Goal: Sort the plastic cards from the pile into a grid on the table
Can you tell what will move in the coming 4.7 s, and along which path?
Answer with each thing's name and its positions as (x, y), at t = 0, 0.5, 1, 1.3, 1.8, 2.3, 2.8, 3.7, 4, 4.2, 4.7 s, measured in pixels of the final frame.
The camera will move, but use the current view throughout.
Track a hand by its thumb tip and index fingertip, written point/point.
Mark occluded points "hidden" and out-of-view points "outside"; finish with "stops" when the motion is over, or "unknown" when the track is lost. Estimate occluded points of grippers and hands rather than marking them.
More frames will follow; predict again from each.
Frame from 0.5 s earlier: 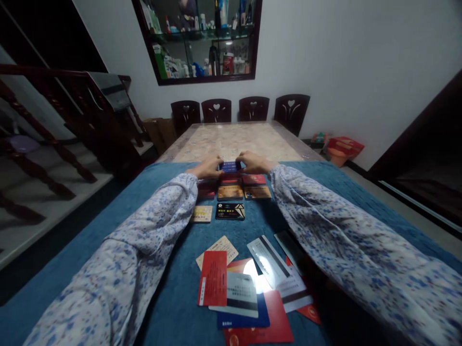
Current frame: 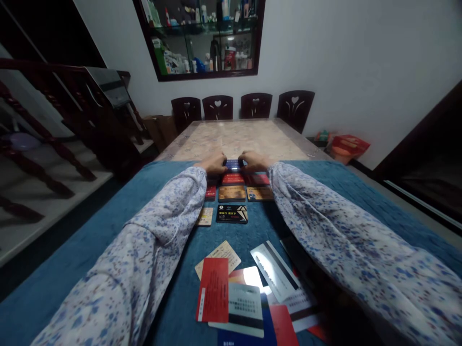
left hand: (225, 169)/(225, 166) (225, 171)/(225, 169) (225, 171)/(224, 169) (224, 171)/(226, 168) (225, 171)/(225, 168) (224, 166)/(226, 165) (223, 177)/(222, 179) (222, 219)/(224, 223) (226, 239)/(227, 241) (236, 250)/(233, 249) (266, 271)/(254, 267)
right hand: (242, 169)/(239, 164) (242, 170)/(239, 167) (242, 171)/(237, 167) (241, 170)/(236, 168) (244, 170)/(236, 167) (244, 167)/(237, 160) (247, 172)/(242, 170) (268, 215)/(262, 216) (270, 231)/(264, 231) (267, 241)/(265, 241) (270, 249)/(266, 242)

